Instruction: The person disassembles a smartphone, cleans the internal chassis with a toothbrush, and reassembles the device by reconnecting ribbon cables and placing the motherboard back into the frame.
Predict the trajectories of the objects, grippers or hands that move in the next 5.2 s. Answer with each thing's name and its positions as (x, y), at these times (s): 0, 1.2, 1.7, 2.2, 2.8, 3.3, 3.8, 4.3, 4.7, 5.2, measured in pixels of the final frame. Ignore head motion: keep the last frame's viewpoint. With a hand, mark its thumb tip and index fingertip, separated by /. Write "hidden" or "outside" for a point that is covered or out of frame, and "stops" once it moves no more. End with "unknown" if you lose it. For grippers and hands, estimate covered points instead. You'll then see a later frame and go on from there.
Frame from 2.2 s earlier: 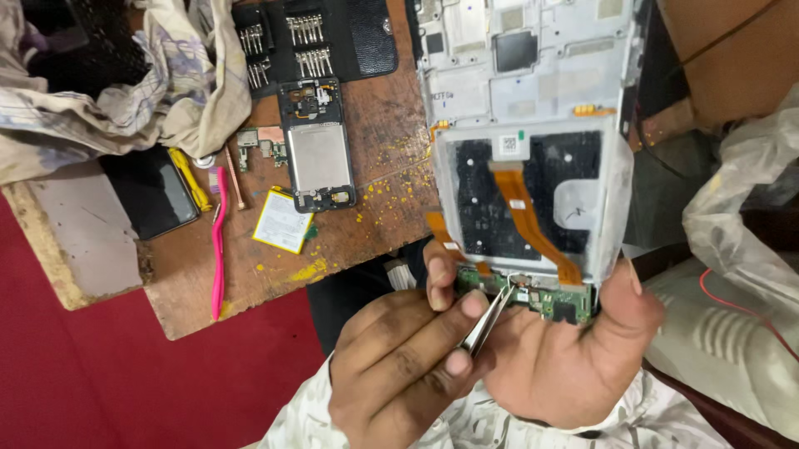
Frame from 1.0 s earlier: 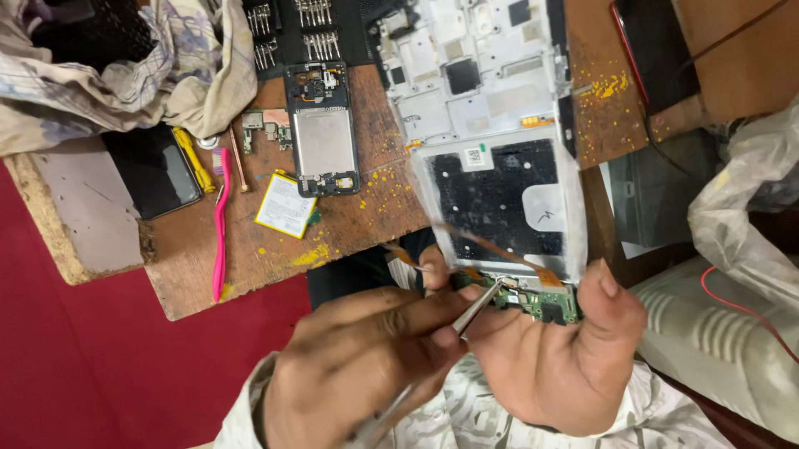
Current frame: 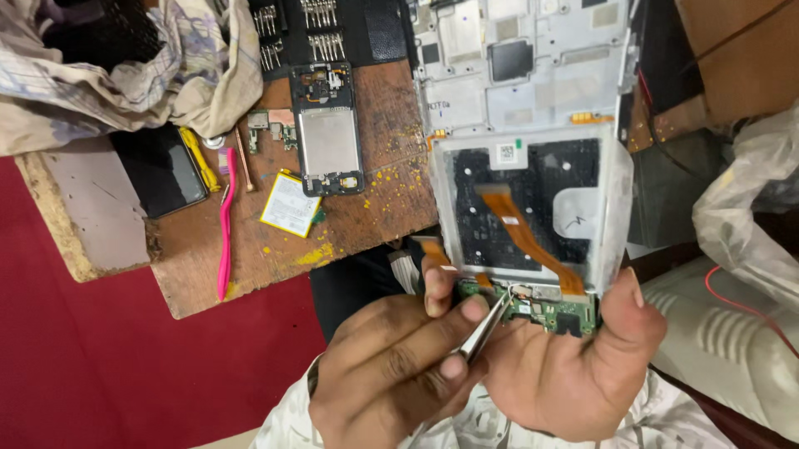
silver smartphone chassis frame: (524, 135) (510, 152) (497, 157) (488, 142) (489, 143) (480, 170) (479, 168) (491, 159) (488, 162) (476, 169)
metal tweezers: (464, 354) (432, 378) (412, 373) (403, 364) (424, 316) (441, 360) (407, 328) (415, 309) (422, 312) (422, 296)
green circuit board with orange ribbon cables: (531, 308) (531, 308) (531, 308) (531, 308) (531, 308) (483, 306) (480, 280) (479, 284) stops
left hand: (474, 340)/(443, 357) (482, 369)/(441, 355) (463, 370)/(432, 343) (458, 361)/(430, 331) (468, 336)/(460, 300) (463, 322)/(461, 323) (447, 310)/(444, 276) (452, 312)/(450, 250) (455, 309)/(453, 252) (466, 318)/(450, 263)
right hand: (642, 288)/(517, 221) (648, 293)/(513, 238) (630, 289)/(518, 223) (612, 257)/(501, 205) (602, 254)/(484, 206) (576, 274)/(462, 182) (566, 244)/(457, 180) (564, 261)/(490, 170) (549, 265)/(494, 157) (536, 284)/(498, 162)

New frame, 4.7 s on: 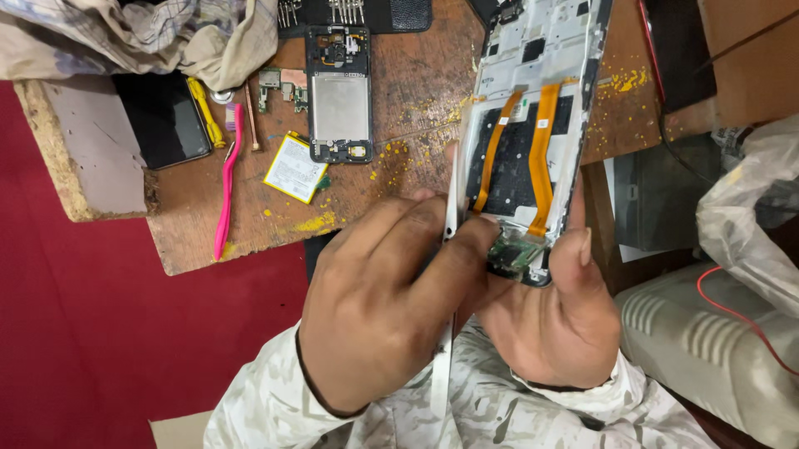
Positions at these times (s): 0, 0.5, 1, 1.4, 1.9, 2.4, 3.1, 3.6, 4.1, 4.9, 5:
silver smartphone chassis frame: (528, 128) (516, 134) (488, 133) (481, 141) (482, 141) (482, 148) (479, 148) (479, 149) (484, 149) (436, 98) (435, 96)
metal tweezers: (447, 274) (448, 259) (450, 250) (435, 259) (376, 264) (344, 244) (344, 249) (393, 254) (399, 219) (376, 128) (387, 131)
green circuit board with orange ribbon cables: (509, 249) (509, 252) (506, 233) (481, 211) (480, 188) (450, 186) (445, 185) (479, 209) (496, 153) (434, 85) (443, 86)
left hand: (479, 276)/(488, 213) (489, 286)/(482, 225) (481, 276)/(481, 213) (464, 252)/(468, 212) (461, 220)/(454, 177) (423, 210)/(436, 174) (432, 208)/(436, 183) (451, 229)/(456, 183) (467, 178)/(469, 133) (422, 99)/(423, 78) (430, 99)/(433, 78)
right hand: (588, 231)/(529, 130) (573, 249)/(533, 135) (568, 212)/(509, 140) (579, 187)/(509, 170) (605, 183)/(502, 158) (605, 183)/(479, 171) (593, 185)/(478, 177) (598, 205)/(474, 201) (585, 214)/(470, 177) (474, 134)/(438, 108) (465, 132)/(443, 103)

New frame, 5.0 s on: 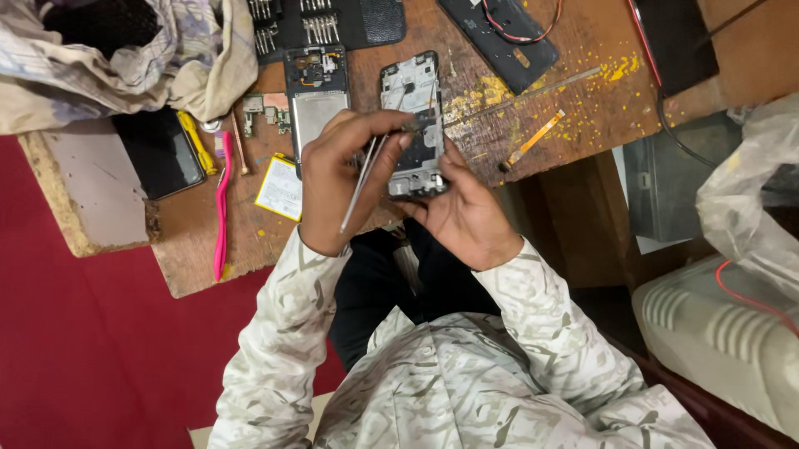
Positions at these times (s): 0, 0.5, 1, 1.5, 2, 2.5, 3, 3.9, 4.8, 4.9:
metal tweezers: (362, 178) (365, 132) (344, 108) (295, 119) (257, 289) (253, 210) (254, 198) stops
green circuit board with orange ribbon cables: (413, 126) (405, 93) (361, 62) (345, 96) stops
left hand: (402, 139)/(402, 120) (393, 104)/(393, 87) (344, 84)/(357, 57) (302, 112)/(300, 87) (278, 262)/(249, 244) (255, 214)/(256, 182) (229, 208)/(229, 178) (532, 200)/(494, 147) (237, 259)/(220, 239) (239, 241)/(216, 228)
right hand: (447, 158)/(423, 130) (424, 165)/(422, 136) (428, 182)/(448, 127) (429, 196)/(430, 157) (419, 195)/(420, 170) (424, 204)/(422, 158) (432, 211)/(419, 161) (520, 168)/(515, 133) (567, 156)/(575, 126) (571, 143)/(581, 115)

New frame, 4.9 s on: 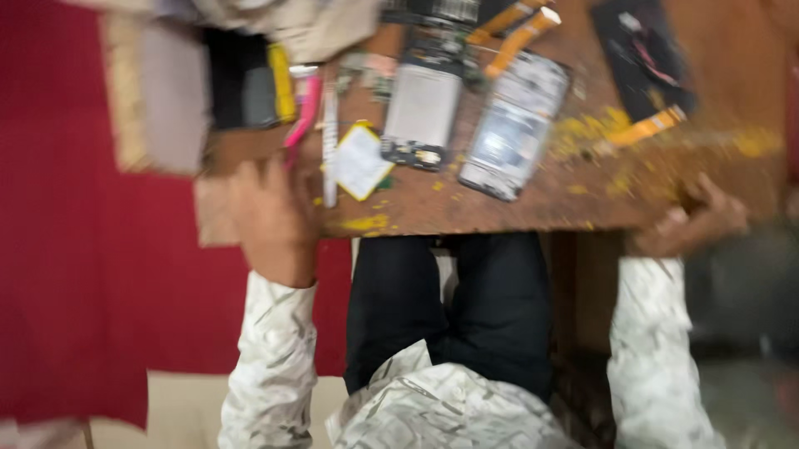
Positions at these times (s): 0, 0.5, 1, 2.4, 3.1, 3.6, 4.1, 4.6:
silver smartphone chassis frame: (514, 125) (514, 125) (524, 114) (526, 135) (529, 144) stops
pink toothbrush: (297, 135) (357, 174) (493, 210) (469, 193) (457, 193) (465, 208) (479, 227) (461, 209)
left hand: (298, 176)/(280, 154) (330, 234)/(326, 213) (448, 275)/(467, 227) (432, 256)/(445, 218) (426, 246)/(438, 209) (435, 253)/(448, 215) (439, 265)/(454, 223) (434, 250)/(444, 213)
right hand: (676, 207)/(698, 181) (666, 208)/(705, 193) (507, 216)/(518, 166) (508, 220)/(520, 187) stops

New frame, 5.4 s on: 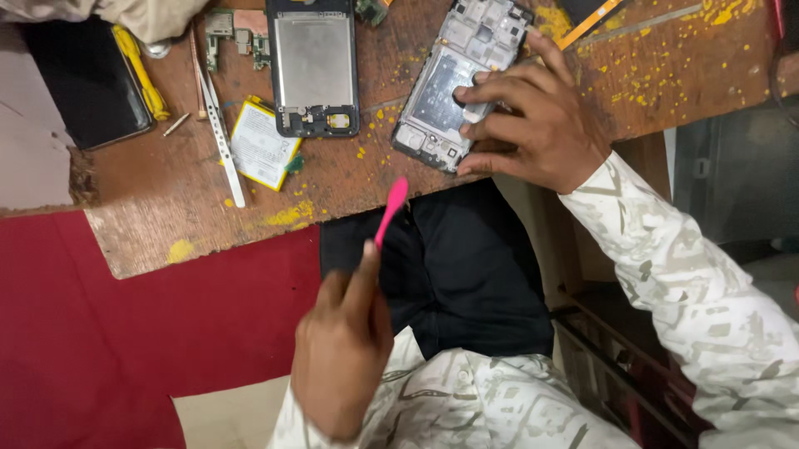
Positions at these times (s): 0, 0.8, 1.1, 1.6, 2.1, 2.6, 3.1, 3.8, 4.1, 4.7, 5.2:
metal tweezers: (218, 131) (218, 131) (218, 131) (218, 131) (218, 131) (218, 131) (218, 131) (218, 131) (218, 131) (207, 96) (202, 123)
pink toothbrush: (378, 237) (400, 209) (422, 213) (420, 209) (420, 208) (423, 215) (418, 220) (419, 222) (193, 219) (148, 124) (148, 124)
left hand: (373, 285)/(373, 233) (396, 260)/(402, 215) (406, 263)/(415, 220) (415, 267)/(417, 222) (417, 268)/(417, 211) (419, 273)/(419, 216) (415, 283)/(414, 219) (404, 297)/(403, 236) (211, 281)/(192, 244) (231, 138)/(195, 109) (205, 154)/(206, 122)
right hand: (466, 172)/(479, 137) (469, 171)/(455, 141) (467, 170)/(458, 141) (468, 171)/(457, 141) (472, 170)/(458, 141) (472, 173)/(459, 142) (474, 176)/(459, 141) (470, 176)/(458, 143) (471, 176)/(454, 147) (472, 166)/(464, 151) (464, 162)/(462, 155)

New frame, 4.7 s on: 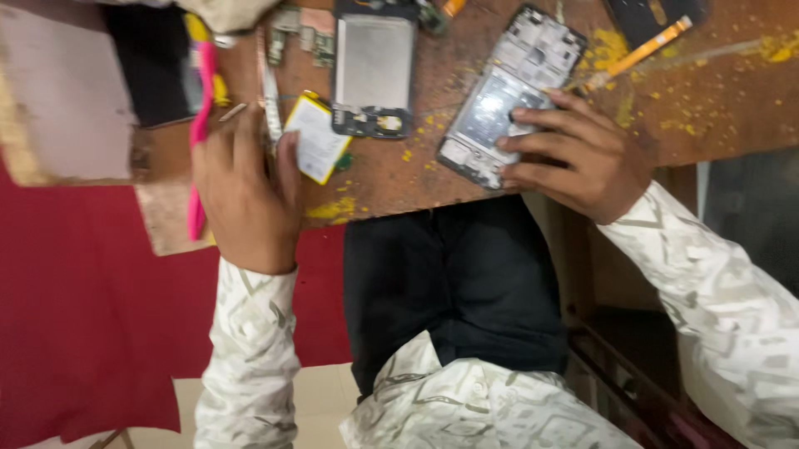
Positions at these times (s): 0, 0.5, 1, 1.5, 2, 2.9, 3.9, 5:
metal tweezers: (271, 106) (258, 138) (424, 234) (419, 221) stops
left hand: (285, 146)/(256, 117) (263, 162)/(266, 130) (454, 211)/(440, 201) (443, 200)/(439, 190) (444, 198)/(436, 190) (449, 204)/(438, 194) (452, 198)/(441, 190) (453, 196)/(438, 188)
right hand: (515, 190)/(509, 174) (505, 184)/(504, 177) (489, 174)/(491, 165) (483, 176)/(488, 165) (483, 182)/(493, 169) (485, 178)/(490, 165) stops

